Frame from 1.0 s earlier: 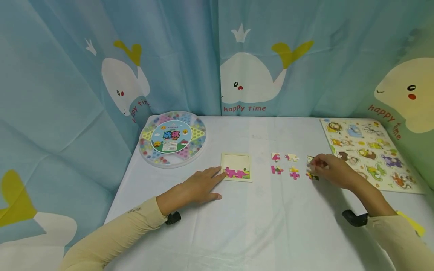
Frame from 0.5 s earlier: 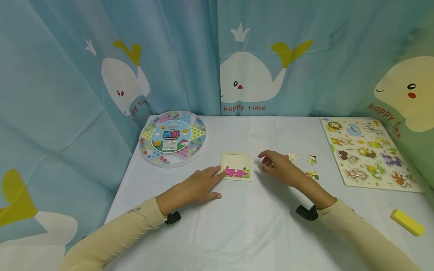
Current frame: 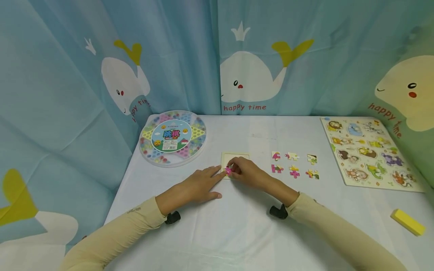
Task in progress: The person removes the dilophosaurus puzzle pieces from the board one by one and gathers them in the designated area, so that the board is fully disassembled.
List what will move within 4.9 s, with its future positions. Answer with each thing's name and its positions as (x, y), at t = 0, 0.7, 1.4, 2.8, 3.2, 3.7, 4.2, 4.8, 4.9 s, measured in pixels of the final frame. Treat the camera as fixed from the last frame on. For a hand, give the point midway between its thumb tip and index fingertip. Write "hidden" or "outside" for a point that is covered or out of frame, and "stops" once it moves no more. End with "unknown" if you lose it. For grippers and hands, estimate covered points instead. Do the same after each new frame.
pink and green corner puzzle piece: (229, 172) (228, 172) (228, 169) (279, 181) stops
right hand: (238, 171) (236, 172) (237, 169) (288, 178) (283, 177) (284, 178) (285, 162) (248, 172) (247, 173)

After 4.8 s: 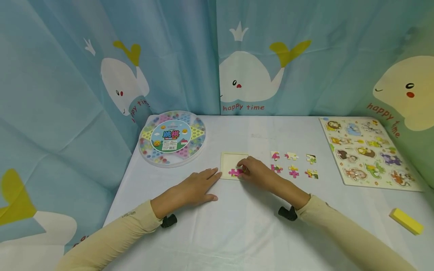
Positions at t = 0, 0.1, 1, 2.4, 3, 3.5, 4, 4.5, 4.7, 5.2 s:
pink edge puzzle piece: (236, 172) (236, 172) (236, 172) (297, 172) (296, 186) stops
right hand: (247, 172) (247, 173) (246, 173) (311, 172) (306, 187) (306, 187) (283, 171) (253, 170) stops

